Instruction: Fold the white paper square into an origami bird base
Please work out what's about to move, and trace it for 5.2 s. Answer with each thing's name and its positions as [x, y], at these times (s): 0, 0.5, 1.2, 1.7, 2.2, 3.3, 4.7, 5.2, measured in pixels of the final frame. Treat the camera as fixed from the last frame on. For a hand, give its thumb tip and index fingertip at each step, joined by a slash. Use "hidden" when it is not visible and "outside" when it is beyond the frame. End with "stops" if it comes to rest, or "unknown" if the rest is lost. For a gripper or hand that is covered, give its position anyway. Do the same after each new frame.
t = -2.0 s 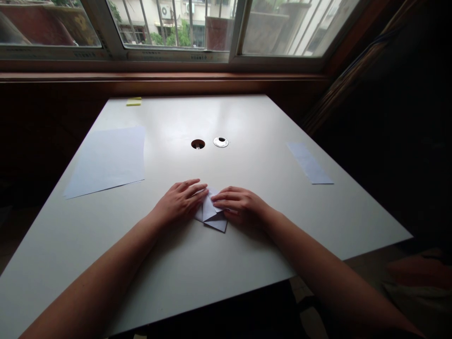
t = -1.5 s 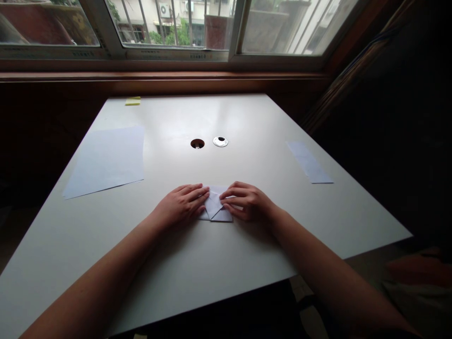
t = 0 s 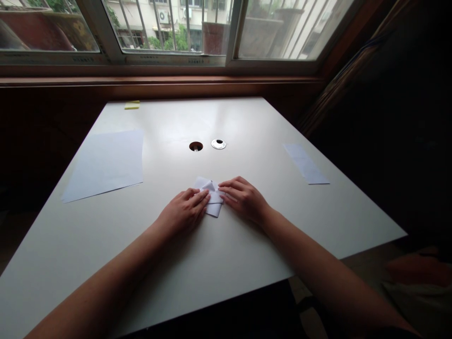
left hand: [205, 209]/[213, 197] [206, 213]/[212, 200] [199, 214]/[213, 204] [195, 212]/[212, 203] [193, 218]/[211, 215] [195, 222]/[211, 219] [197, 213]/[210, 206] [199, 218]/[212, 209]
right hand: [223, 197]/[216, 191] [223, 197]/[212, 191] [221, 201]/[212, 192] [222, 200]/[213, 192] [223, 198]/[214, 190] [221, 200]/[208, 193] [222, 202]/[209, 199] [222, 201]/[209, 197]

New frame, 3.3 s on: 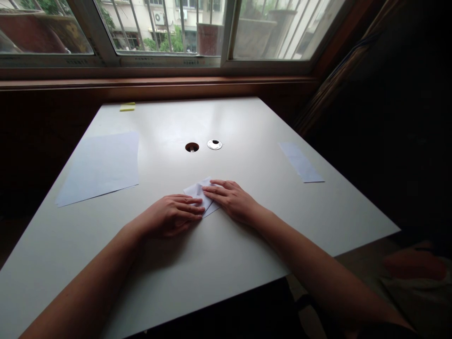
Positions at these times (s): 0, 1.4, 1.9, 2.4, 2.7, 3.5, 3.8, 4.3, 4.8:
left hand: [190, 223]/[206, 220] [193, 214]/[205, 206] [194, 219]/[208, 210] [193, 226]/[206, 222] [193, 230]/[205, 230] [194, 227]/[208, 223] [193, 226]/[206, 225] [195, 230]/[210, 229] [194, 228]/[210, 224]

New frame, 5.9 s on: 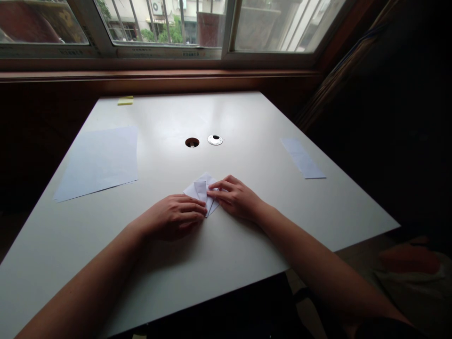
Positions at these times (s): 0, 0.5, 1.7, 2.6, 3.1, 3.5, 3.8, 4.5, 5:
folded white origami paper: [203, 191] [206, 191] [215, 199] [213, 190] [211, 187] [212, 186] [211, 185] stops
left hand: [197, 224]/[208, 222] [200, 220]/[211, 210] [194, 203]/[197, 197] [192, 195]/[191, 189] [192, 190]/[193, 190] [191, 191]/[192, 192] [193, 194]/[194, 192] [190, 194]/[191, 188] [191, 195]/[195, 191]
right hand: [219, 200]/[206, 195] [218, 195]/[208, 185] [216, 198]/[218, 195] [219, 195]/[219, 192] [219, 196]/[214, 195] stops

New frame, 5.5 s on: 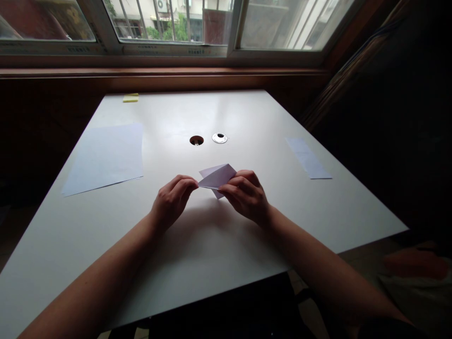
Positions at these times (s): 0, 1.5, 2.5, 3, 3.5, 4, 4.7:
folded white origami paper: [218, 180] [218, 177] [219, 193] [214, 192] [217, 196] [212, 187] [212, 190]
left hand: [195, 188]/[198, 187] [198, 190]/[197, 190] [203, 200]/[213, 195] [206, 204]/[211, 200] [208, 211]/[218, 203] [206, 206]/[214, 191] [203, 210]/[215, 203]
right hand: [224, 193]/[220, 191] [231, 179]/[231, 175] [226, 179]/[224, 175] [222, 187]/[217, 187] [220, 189]/[214, 181] [222, 189]/[218, 189] [220, 193]/[212, 189]

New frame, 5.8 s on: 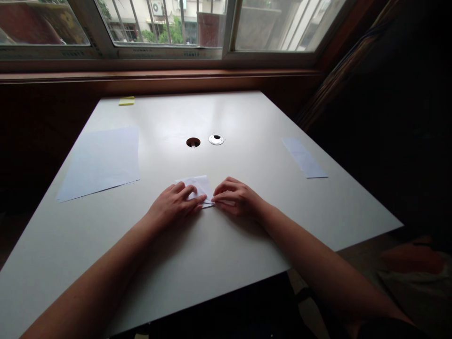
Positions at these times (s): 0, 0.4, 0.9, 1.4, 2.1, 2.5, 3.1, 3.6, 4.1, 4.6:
left hand: [198, 206]/[207, 198] [196, 203]/[202, 196] [196, 203]/[202, 197] [194, 203]/[202, 196] [194, 201]/[201, 195] [194, 200]/[203, 196] [197, 201]/[201, 199] [196, 200]/[202, 198] [197, 200]/[200, 201] [193, 200]/[197, 200]
right hand: [218, 204]/[213, 204] [218, 209]/[213, 208] [218, 207]/[212, 208] [217, 207]/[211, 208] [215, 202]/[211, 200] [210, 202]/[207, 200] [208, 200]/[208, 200] [209, 199]/[206, 198] [209, 200]/[207, 200] [214, 199]/[214, 201]

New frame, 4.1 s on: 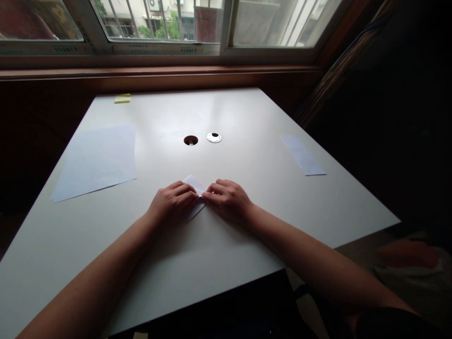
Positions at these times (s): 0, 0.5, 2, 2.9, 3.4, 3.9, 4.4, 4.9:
left hand: [196, 198]/[198, 199] [191, 198]/[196, 199] [198, 202]/[200, 201] [180, 193]/[184, 191] [183, 194]/[190, 186] [184, 196]/[196, 195] [187, 197]/[196, 192] [189, 202]/[199, 196]
right hand: [207, 198]/[205, 198] [212, 197]/[212, 199] [210, 201]/[210, 201] [220, 194]/[219, 194] [219, 194]/[218, 195] [214, 200]/[207, 197] [211, 209]/[201, 203] [210, 210]/[198, 200]

